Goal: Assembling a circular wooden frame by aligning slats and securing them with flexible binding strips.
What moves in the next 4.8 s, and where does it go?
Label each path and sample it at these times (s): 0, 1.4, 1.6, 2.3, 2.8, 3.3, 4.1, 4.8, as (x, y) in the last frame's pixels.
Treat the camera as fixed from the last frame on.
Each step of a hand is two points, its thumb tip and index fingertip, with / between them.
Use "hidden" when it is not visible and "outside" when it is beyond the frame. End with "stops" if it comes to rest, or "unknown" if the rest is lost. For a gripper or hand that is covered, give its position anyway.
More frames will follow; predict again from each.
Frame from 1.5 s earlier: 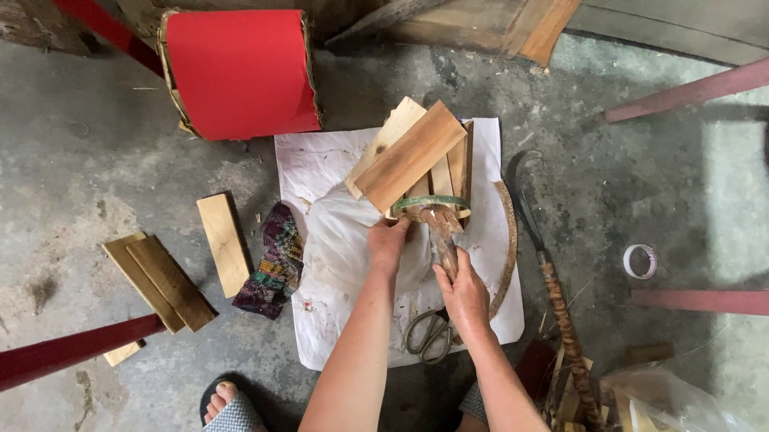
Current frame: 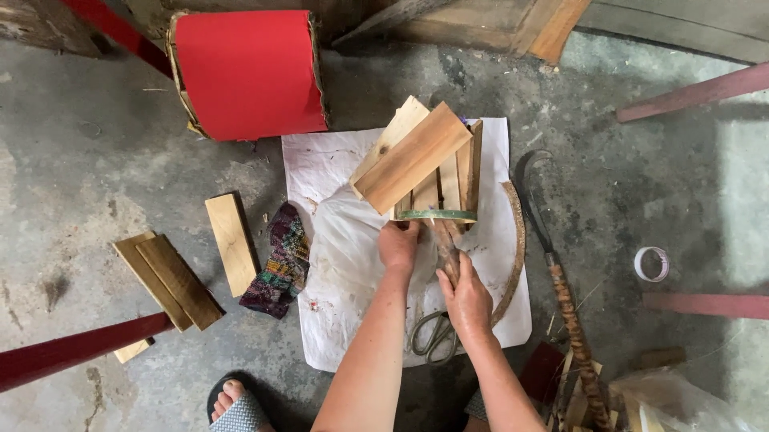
hammer with wooden handle: (448, 256) (448, 253) (447, 253) (490, 288) (531, 289) (518, 292) (522, 310) (522, 310)
green bamboo hoop with purple tie: (435, 217) (433, 213) (433, 213) (436, 210) (434, 208) (435, 207) (434, 207) (437, 193)
right hand: (439, 273)/(459, 253) (439, 271)/(457, 252) (439, 271)/(457, 252) (475, 304)/(491, 292) (519, 298)/(538, 288) (511, 307)/(529, 292) (442, 213)/(440, 221) (439, 208)/(449, 206)

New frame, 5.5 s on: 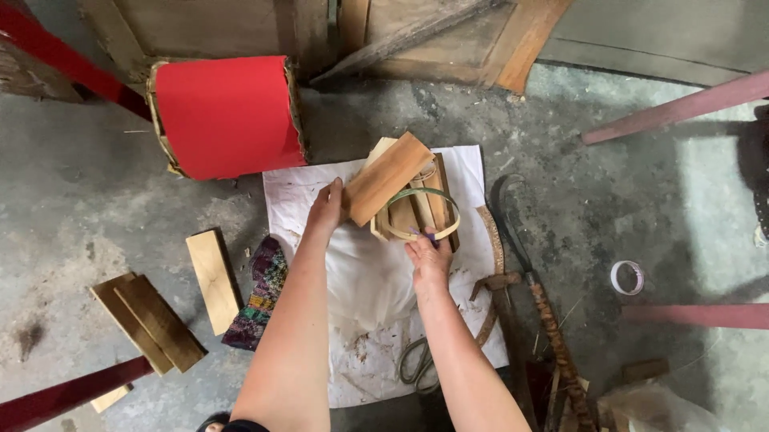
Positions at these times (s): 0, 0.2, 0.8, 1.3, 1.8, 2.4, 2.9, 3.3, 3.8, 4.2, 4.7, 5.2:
green bamboo hoop with purple tie: (419, 214) (418, 214) (418, 222) (420, 230) (416, 237) (403, 253) (414, 254) (427, 265) (435, 280) (454, 326) (477, 396) (497, 415)
bundle of wooden slats forming a round frame: (400, 187) (403, 185) (402, 188) (401, 197) (402, 206) (393, 212) (399, 215) (405, 215) (407, 223) (408, 251) (430, 345) (447, 390)
left hand: (343, 177)/(334, 186) (353, 177)/(344, 185) (350, 195)/(359, 179) (348, 211)/(358, 187) (348, 212)/(356, 198) (355, 134)/(371, 159) (357, 144)/(366, 164) (387, 156)/(399, 160) (386, 176)/(397, 162) (373, 235)/(391, 198) (390, 385)/(403, 301) outside/(416, 358)
right hand: (417, 232)/(430, 224) (415, 232)/(427, 224) (416, 234)/(428, 225) (420, 240)/(430, 230) (420, 245)/(428, 235) (411, 255)/(418, 246) (414, 257)/(422, 247) (427, 260)/(435, 250) (438, 268)/(445, 257) (453, 301)/(458, 284) (468, 360)/(475, 334) (489, 369)/(491, 342)

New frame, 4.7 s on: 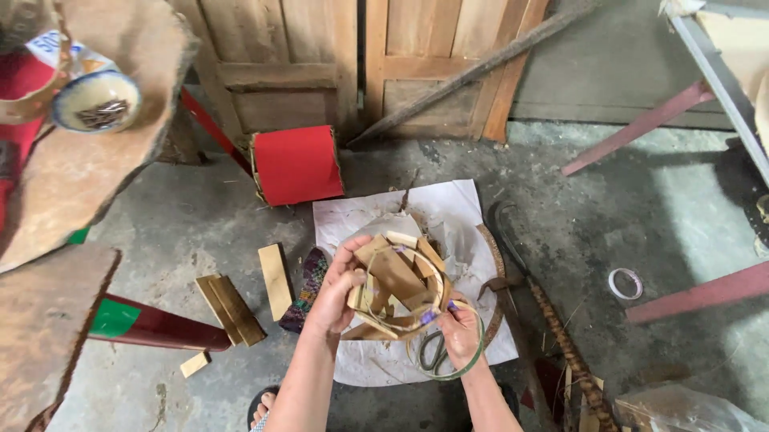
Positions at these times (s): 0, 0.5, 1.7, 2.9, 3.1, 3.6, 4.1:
green bamboo hoop with purple tie: (447, 342) (456, 347) (474, 357) (476, 340) (482, 352) (471, 362) (475, 389)
bundle of wooden slats forming a round frame: (398, 284) (402, 300) (398, 299) (409, 299) (417, 304) (422, 314) (427, 327)
left hand: (360, 281)/(369, 239) (356, 305)/(365, 249) (335, 290)/(347, 248) (349, 291)/(359, 255) (354, 293)/(364, 258) (362, 297)/(374, 265) (364, 302)/(380, 267)
right hand: (438, 315)/(442, 296) (447, 312)/(448, 294) (476, 321)/(486, 290) (520, 292)/(482, 277) (497, 300)/(476, 295) (497, 307)/(481, 301) (513, 325)/(501, 318)

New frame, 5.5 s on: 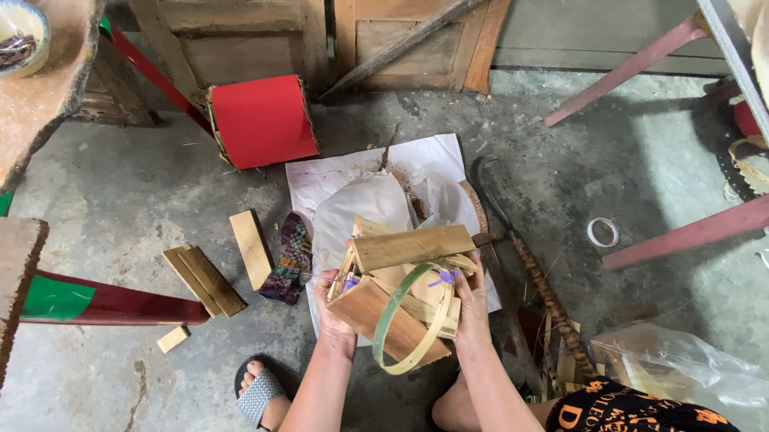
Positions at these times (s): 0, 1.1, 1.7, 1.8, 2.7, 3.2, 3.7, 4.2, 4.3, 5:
green bamboo hoop with purple tie: (413, 318) (399, 305) (358, 287) (351, 283) (327, 237) (326, 234) (336, 246) (335, 259) (337, 263) (338, 273)
bundle of wooden slats forming a round frame: (400, 288) (383, 315) (367, 314) (363, 309) (339, 291) (332, 288) (333, 282) (333, 285) (334, 287) (344, 285)
left hand: (335, 272)/(353, 259) (335, 304)/(352, 297) (327, 315)/(344, 312) (321, 315)/(337, 313) (289, 300)/(283, 287) (314, 310)/(282, 278) (311, 291)/(277, 270) (286, 272)/(262, 263) (284, 267)/(266, 257) (316, 250)/(304, 237)
right hand: (455, 270)/(473, 250) (430, 303)/(433, 296) (394, 296)/(407, 292) (382, 295)/(399, 289) (370, 278)/(384, 263) (354, 259)/(346, 235) (350, 274)/(354, 260) (354, 294)/(358, 275) (356, 296)/(361, 278) (359, 303)/(362, 285)

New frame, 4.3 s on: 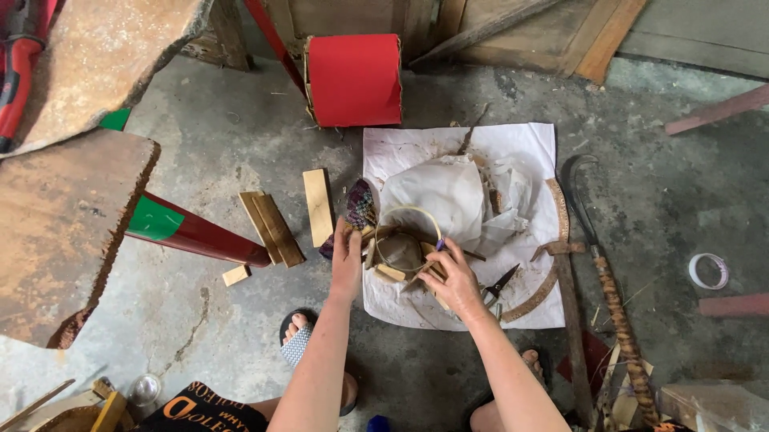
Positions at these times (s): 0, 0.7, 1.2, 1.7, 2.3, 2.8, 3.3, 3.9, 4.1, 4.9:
green bamboo hoop with purple tie: (406, 236) (406, 247) (408, 247) (411, 247) (411, 253) (407, 250) (404, 251) (402, 256) stops
bundle of wooden slats forming a round frame: (400, 259) (411, 260) (413, 261) (416, 262) (414, 258) (414, 257) (414, 258) (408, 255) stops
left hand: (358, 230)/(340, 217) (391, 220)/(379, 204) (384, 225)/(392, 207) (386, 227)/(394, 211) (388, 230)/(394, 214) (383, 230)/(392, 208) (379, 231)/(389, 209) (382, 234)/(393, 214) (382, 235)/(394, 215) (376, 228)/(379, 217)
right hand: (419, 273)/(428, 256) (422, 281)/(429, 263) (434, 282)/(453, 245) (448, 296)/(459, 277) (448, 262)/(448, 248) (447, 284)/(455, 258) (454, 301)/(469, 262) (446, 264)/(451, 246) (445, 262)/(450, 245) (420, 265)/(446, 239)

